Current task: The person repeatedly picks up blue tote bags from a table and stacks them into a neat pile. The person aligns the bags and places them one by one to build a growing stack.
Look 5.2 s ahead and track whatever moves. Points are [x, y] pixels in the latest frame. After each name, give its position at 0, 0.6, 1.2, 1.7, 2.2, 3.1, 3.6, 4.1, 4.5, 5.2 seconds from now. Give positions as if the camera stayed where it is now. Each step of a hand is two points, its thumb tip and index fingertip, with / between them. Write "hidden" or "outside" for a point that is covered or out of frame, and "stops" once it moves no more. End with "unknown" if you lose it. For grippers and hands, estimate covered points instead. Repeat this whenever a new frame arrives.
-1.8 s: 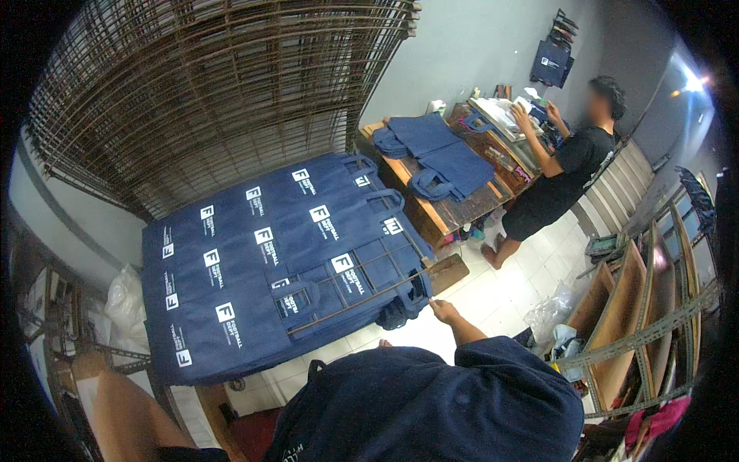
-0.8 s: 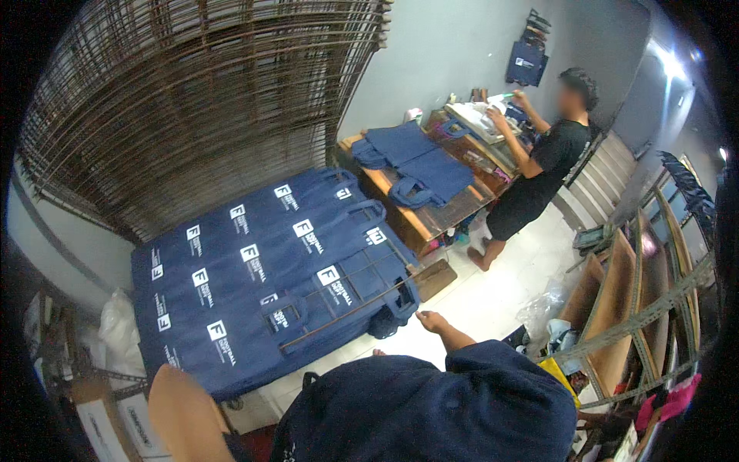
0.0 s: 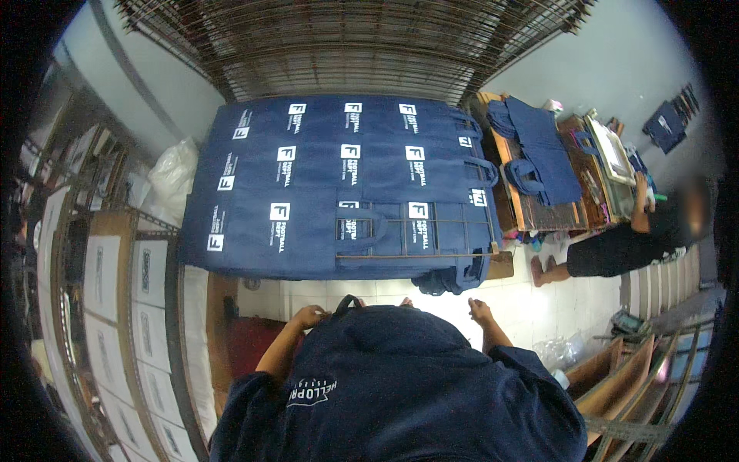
blue tote bag with white logo: hidden hidden hidden hidden hidden [601, 157] [601, 157] [601, 157] [536, 189] [512, 157]
left hand: [326, 316]/[321, 310] [309, 309]/[301, 309] [317, 314]/[308, 313] [317, 314]/[308, 312] [316, 316]/[308, 315] [333, 310]/[325, 303] [347, 311]/[354, 299] [333, 350]/[327, 346] [358, 333]/[347, 332] [444, 176]/[456, 182]
right hand: [467, 300]/[469, 304] [460, 298]/[464, 300] [459, 297]/[462, 297] [458, 299]/[462, 297] [457, 307]/[462, 304] [467, 316]/[471, 315] [535, 245]/[528, 248] [579, 228]/[561, 210] [553, 198]/[558, 198] [612, 188]/[595, 142]

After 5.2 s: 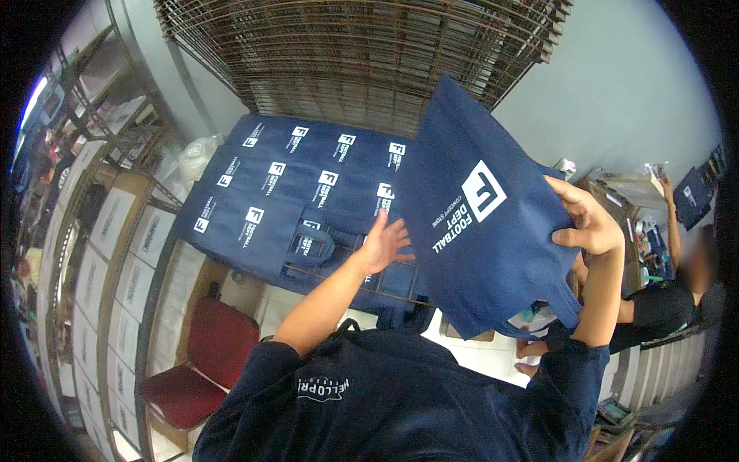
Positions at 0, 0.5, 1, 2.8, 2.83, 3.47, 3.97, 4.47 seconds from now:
blue tote bag with white logo: [485, 208] [471, 203] [472, 194] [310, 251] [310, 251] [310, 244] [307, 244] [304, 243]
left hand: [374, 210]/[403, 222] [420, 139]/[432, 148] [387, 138]/[410, 145] [265, 271]/[258, 262] [264, 271]/[257, 262] [260, 268]/[255, 260] stops
right hand: [557, 244]/[535, 181] [538, 237]/[548, 203] [467, 296]/[410, 288] [396, 270]/[394, 268] [396, 270]/[394, 268] [397, 274]/[410, 278] [396, 279]/[409, 282] [395, 280]/[399, 282]

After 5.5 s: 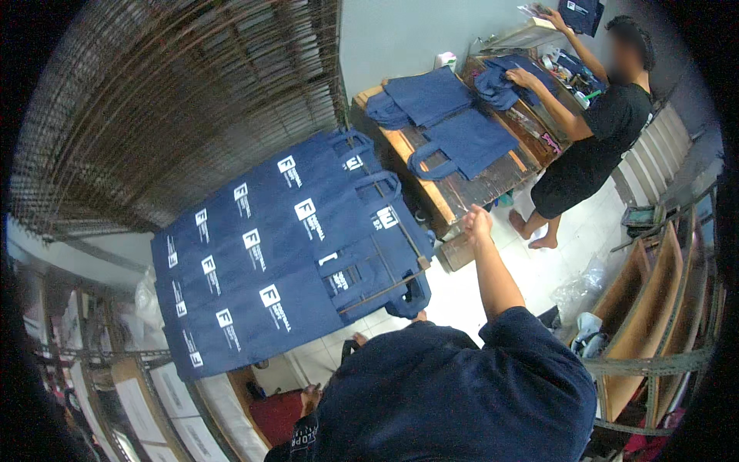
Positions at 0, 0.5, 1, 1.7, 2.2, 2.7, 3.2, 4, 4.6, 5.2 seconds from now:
blue tote bag with white logo: [514, 79] [514, 79] [514, 79] [461, 110] [463, 260] [347, 269] [340, 281] stops
left hand: [317, 383]/[317, 382] [321, 400]/[317, 400] [351, 444]/[349, 446] [354, 254]/[375, 254] [344, 243]/[386, 241] [301, 297]/[291, 281] [312, 329]/[301, 323] [315, 333]/[304, 328] [314, 334]/[304, 330] [301, 346]/[286, 342]
right hand: [473, 205]/[472, 204] [458, 159]/[464, 153] [417, 147]/[417, 129] [487, 83]/[482, 90] [620, 186]/[602, 160] [552, 111]/[533, 121] [446, 221]/[439, 220] [441, 220]/[436, 212] [438, 220]/[434, 215] [439, 223]/[442, 218]

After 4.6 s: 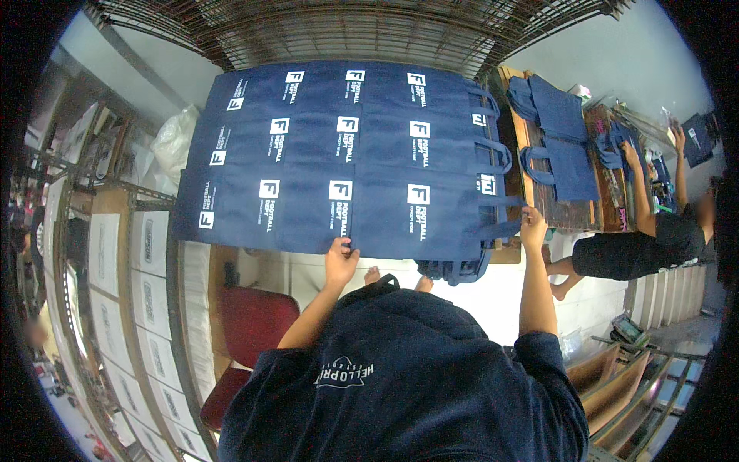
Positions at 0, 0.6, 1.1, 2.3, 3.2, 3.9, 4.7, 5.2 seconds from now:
blue tote bag with white logo: [629, 144] [629, 144] [629, 144] [659, 167] [567, 145] [475, 116] [458, 117] [468, 112]
left hand: [356, 251]/[348, 242] [340, 257]/[326, 245] [324, 328]/[303, 323] [528, 197]/[546, 214] [504, 202]/[496, 179] [432, 156]/[414, 135] [390, 251]/[376, 240] [389, 254]/[377, 242]
right hand: [526, 216]/[525, 209] [523, 218]/[527, 216] [561, 168]/[556, 169] [633, 183]/[630, 166] [586, 198]/[587, 167] [492, 155]/[493, 139] [490, 151]/[491, 138] [500, 145]/[510, 135]

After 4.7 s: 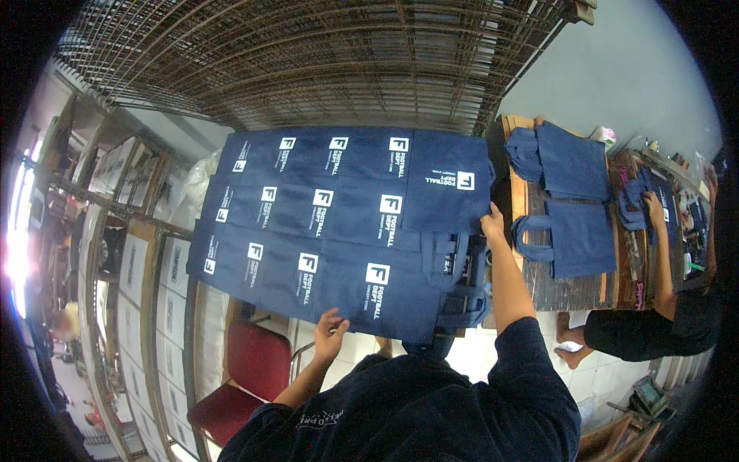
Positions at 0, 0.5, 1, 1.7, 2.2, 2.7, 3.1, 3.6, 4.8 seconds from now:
blue tote bag with white logo: [663, 199] [663, 199] [569, 215] [588, 238] [487, 261] [441, 275] [439, 274] [439, 274] [440, 268]
left hand: [347, 323]/[338, 309] [346, 325]/[339, 312] [350, 339]/[340, 327] [424, 346]/[424, 329] [441, 337]/[450, 322] [402, 311]/[393, 289] stops
right hand: [485, 219]/[490, 202] [488, 216]/[502, 202] [549, 237]/[544, 244] [617, 231]/[623, 200] [554, 314]/[554, 257] [479, 305]/[489, 287] [478, 305]/[489, 290] [479, 304]/[487, 292] [481, 298]/[490, 286]

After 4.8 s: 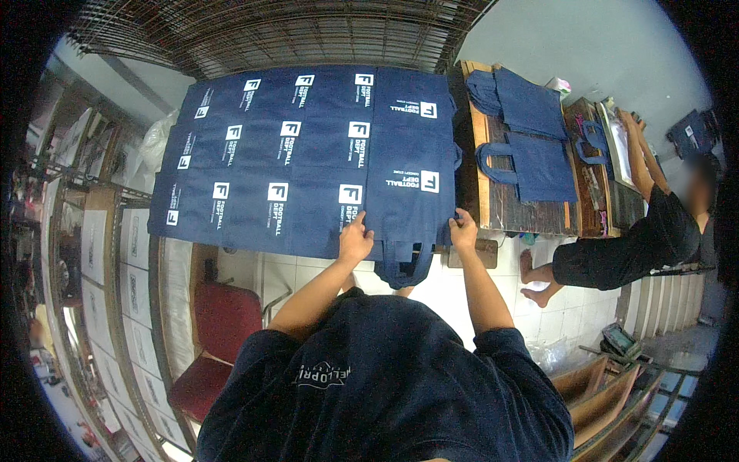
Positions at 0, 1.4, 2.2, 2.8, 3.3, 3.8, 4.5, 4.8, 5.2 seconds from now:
blue tote bag with white logo: hidden [639, 167] [592, 173] [567, 160] [551, 171] [583, 172] [200, 152] [134, 270] [79, 253]
metal wire drying rack shelf: hidden outside [299, 149] [286, 158] stops
left hand: [370, 233]/[362, 213] outside [338, 215]/[328, 213] [361, 259]/[337, 243] [351, 300]/[338, 286] [283, 334]/[266, 321] [192, 327]/[235, 287] [178, 281]/[187, 266] [190, 240]/[192, 229]
right hand: [452, 220]/[459, 209] [469, 320]/[474, 317] [527, 189]/[531, 195] [540, 209]/[549, 218] [548, 209]/[547, 207] [610, 148]/[620, 126] [100, 215]/[97, 107] [243, 180]/[233, 114] [314, 181]/[306, 145]

